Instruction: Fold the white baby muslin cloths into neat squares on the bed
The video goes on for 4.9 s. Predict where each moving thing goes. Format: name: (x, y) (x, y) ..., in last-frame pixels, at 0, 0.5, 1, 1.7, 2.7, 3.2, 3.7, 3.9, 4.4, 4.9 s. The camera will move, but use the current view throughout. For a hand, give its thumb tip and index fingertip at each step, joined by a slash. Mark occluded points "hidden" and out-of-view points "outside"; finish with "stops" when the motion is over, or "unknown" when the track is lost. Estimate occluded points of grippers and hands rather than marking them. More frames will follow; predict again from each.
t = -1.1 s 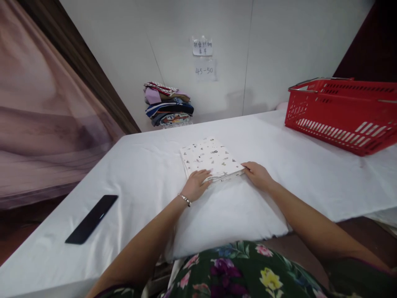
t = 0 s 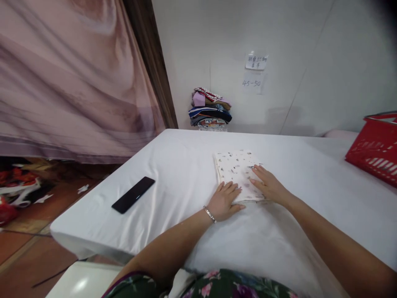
left hand: (244, 207)/(243, 191) (223, 186)/(223, 190) (224, 187)/(227, 186) (224, 179)/(221, 181) (223, 179)/(222, 181) (223, 177)/(221, 181) (223, 177)/(220, 182) (226, 176)/(220, 186) (230, 185)/(218, 190) (229, 199)/(221, 197)
right hand: (253, 182)/(251, 171) (241, 178)/(240, 178) (228, 188)/(235, 191) (233, 184)/(235, 189) (230, 187)/(228, 189) (231, 189)/(227, 189) (231, 201)/(233, 197) (233, 206)/(231, 198) (234, 192)/(240, 197) (236, 202)/(235, 201)

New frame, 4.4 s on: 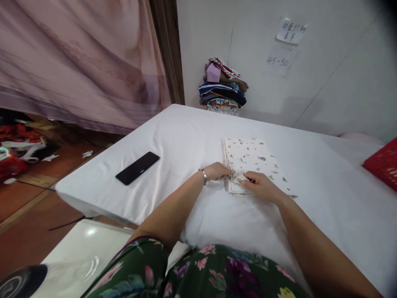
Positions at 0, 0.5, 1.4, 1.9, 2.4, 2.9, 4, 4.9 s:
white patterned muslin cloth: (253, 166) (253, 166) (253, 165) (250, 165) (248, 165) (252, 168) (254, 169) (234, 164)
left hand: (238, 173)/(225, 176) (237, 187)/(227, 184) (236, 176)/(226, 179) (232, 176)/(224, 179) (231, 176)/(224, 175) (233, 165)/(225, 159) (237, 161)/(229, 161) (220, 148)/(214, 147)
right hand: (243, 181)/(248, 186) (242, 191)/(241, 189) (240, 193)/(240, 195) (244, 176)/(243, 165) (247, 160)/(247, 153) (264, 145)/(268, 147) (267, 149)/(269, 149) (259, 154)/(264, 150)

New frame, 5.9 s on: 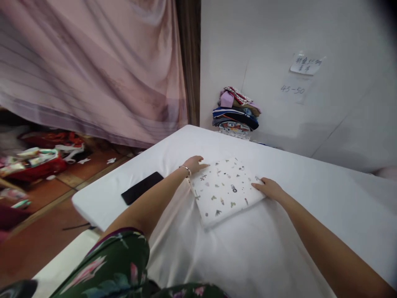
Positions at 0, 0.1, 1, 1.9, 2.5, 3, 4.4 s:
white patterned muslin cloth: (225, 189) (226, 187) (229, 189) (229, 187) (228, 188) (226, 190) (265, 200)
left hand: (208, 166)/(204, 161) (200, 165)/(197, 162) (217, 225)/(207, 234) (196, 182)/(193, 182) (196, 175)/(191, 173) (196, 175)/(192, 170) (235, 217)/(226, 215)
right hand: (253, 184)/(258, 183) (255, 183)/(258, 182) (259, 184)/(261, 182) (231, 194)/(231, 187) (231, 194)/(230, 187) (233, 192)/(232, 186) (280, 170)/(287, 163)

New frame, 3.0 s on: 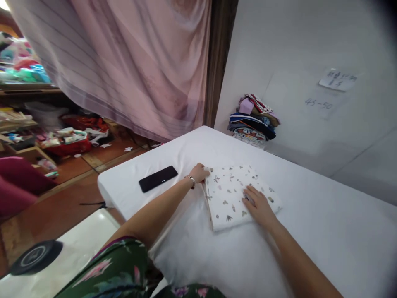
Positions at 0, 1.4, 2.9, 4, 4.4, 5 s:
white patterned muslin cloth: (237, 195) (278, 214) (279, 214) (279, 213) stops
left hand: (209, 175)/(205, 169) (246, 224)/(236, 220) (248, 203)/(244, 198) (244, 214)/(239, 218) stops
right hand: (245, 199)/(243, 192) (297, 185)/(305, 179) (258, 240)/(256, 216) (251, 229)/(248, 218) (251, 226)/(248, 220) (246, 226)/(246, 222)

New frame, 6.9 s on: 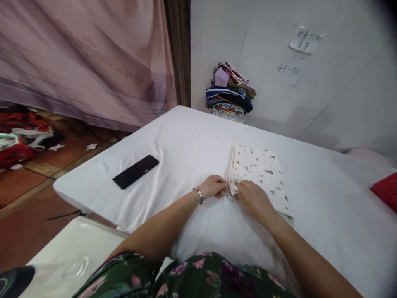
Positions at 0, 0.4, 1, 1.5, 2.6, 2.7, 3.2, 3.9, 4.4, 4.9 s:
white patterned muslin cloth: (259, 176) (258, 177) (256, 176) (256, 176) (256, 176) (256, 176) (256, 176) (258, 176) (249, 159) (251, 159)
left hand: (228, 185)/(226, 187) (230, 182)/(229, 180) (234, 188)/(238, 189) (233, 187)/(237, 190) (248, 167)/(242, 158) (252, 163)/(244, 153) (245, 158)/(240, 150) (244, 153)/(236, 152) (231, 140)/(223, 139) (231, 157)/(221, 150)
right hand: (239, 193)/(236, 193) (238, 195)/(232, 192) (276, 212)/(272, 197) (274, 202)/(273, 184) (270, 200)/(266, 185) (270, 187)/(267, 173) (258, 167)/(260, 160) (274, 165)/(279, 163) (265, 148)/(271, 146) (275, 169)/(278, 166)

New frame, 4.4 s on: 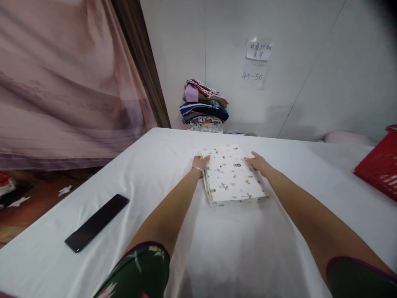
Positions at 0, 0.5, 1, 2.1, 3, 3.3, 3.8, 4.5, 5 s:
white patterned muslin cloth: (230, 174) (231, 175) (233, 182) (220, 193) (229, 181) (228, 177) (224, 178) stops
left hand: (209, 156)/(201, 157) (211, 176)/(202, 169) (219, 194)/(209, 178) (214, 198)/(215, 188) (208, 159)/(203, 159) (210, 153)/(208, 152) (209, 159)/(205, 159) (207, 156)/(203, 153) (216, 165)/(215, 158)
right hand: (245, 158)/(251, 153) (259, 179)/(263, 173) (261, 184)/(265, 177) (226, 193)/(228, 182) (226, 214)/(220, 196) (228, 212)/(219, 195) (227, 214)/(217, 199) (210, 203)/(211, 183) (227, 168)/(231, 160)

